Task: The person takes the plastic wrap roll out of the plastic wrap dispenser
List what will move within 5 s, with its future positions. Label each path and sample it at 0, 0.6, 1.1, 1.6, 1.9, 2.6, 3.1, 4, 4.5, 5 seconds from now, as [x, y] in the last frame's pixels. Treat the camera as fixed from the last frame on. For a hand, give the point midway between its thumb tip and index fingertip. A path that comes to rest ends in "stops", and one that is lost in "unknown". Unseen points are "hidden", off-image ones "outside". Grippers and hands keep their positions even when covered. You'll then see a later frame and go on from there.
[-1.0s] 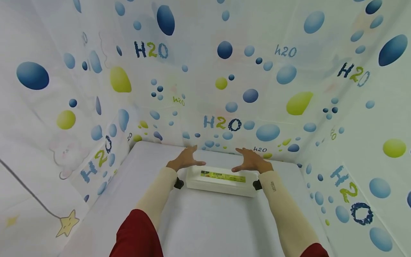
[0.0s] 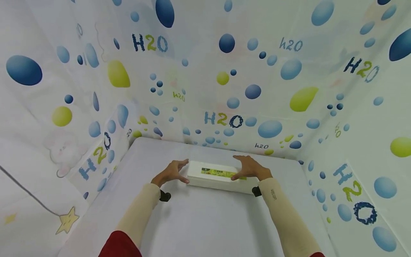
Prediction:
white dispenser lid with green label: [223, 174] [223, 174] [224, 174] [224, 174] [223, 175] [224, 173] [228, 171] [235, 168] [239, 168] [244, 167]
right hand: [228, 167] [227, 175] [228, 177] [229, 177] [229, 177] [230, 176] [234, 175] [240, 174] [244, 174] [248, 173]

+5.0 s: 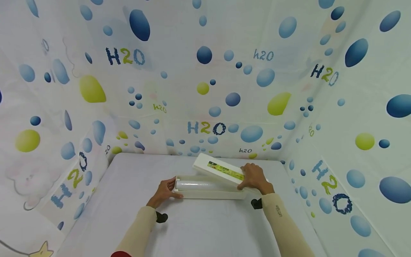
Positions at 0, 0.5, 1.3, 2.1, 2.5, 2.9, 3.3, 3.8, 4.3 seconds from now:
white dispenser lid with green label: [230, 173] [233, 173] [238, 173] [244, 173] [247, 173] [249, 173] [251, 173] [253, 174] [255, 174]
right hand: [235, 178] [238, 182] [242, 181] [248, 182] [251, 183] [253, 182] [254, 183] [256, 184] [258, 185]

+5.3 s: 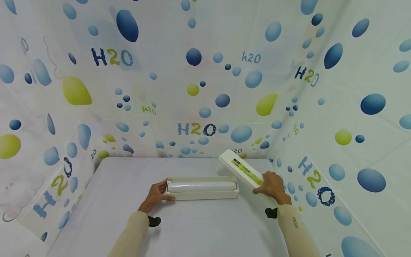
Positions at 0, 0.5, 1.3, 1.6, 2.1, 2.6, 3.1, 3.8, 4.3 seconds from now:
white dispenser lid with green label: [249, 174] [251, 175] [255, 176] [256, 178] [258, 178] [260, 178] [262, 180] stops
right hand: [252, 187] [255, 187] [258, 190] [259, 190] [261, 192] [263, 191] [264, 193] stops

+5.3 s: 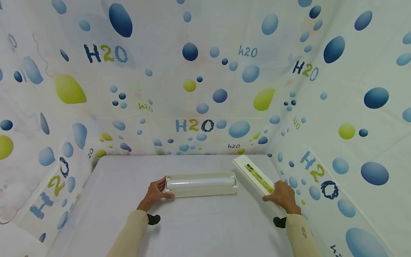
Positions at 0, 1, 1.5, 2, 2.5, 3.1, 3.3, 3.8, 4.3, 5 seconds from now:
white dispenser lid with green label: [261, 181] [261, 183] [261, 184] [261, 185] [261, 187] [262, 189] stops
right hand: [263, 194] [263, 197] [263, 198] [263, 199] [264, 201] [264, 203] stops

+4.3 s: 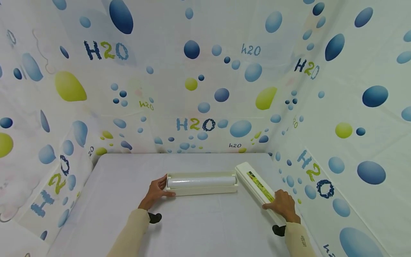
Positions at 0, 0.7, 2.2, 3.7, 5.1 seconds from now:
right hand: [264, 203] [263, 204] [260, 207] [258, 209] [256, 210]

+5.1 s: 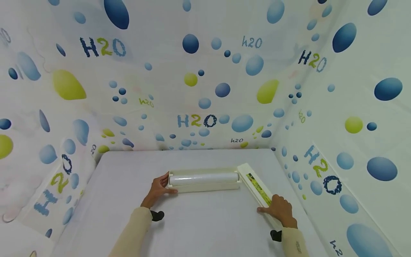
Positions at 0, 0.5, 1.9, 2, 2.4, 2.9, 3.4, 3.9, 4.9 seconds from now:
white dispenser lid with green label: [260, 191] [253, 184] [253, 184] [253, 184] [253, 184] [253, 184] [253, 184] [253, 184] hidden
right hand: [260, 207] [261, 174] [225, 156] [223, 162] [221, 177] [220, 179] [219, 180] [220, 177] [224, 172]

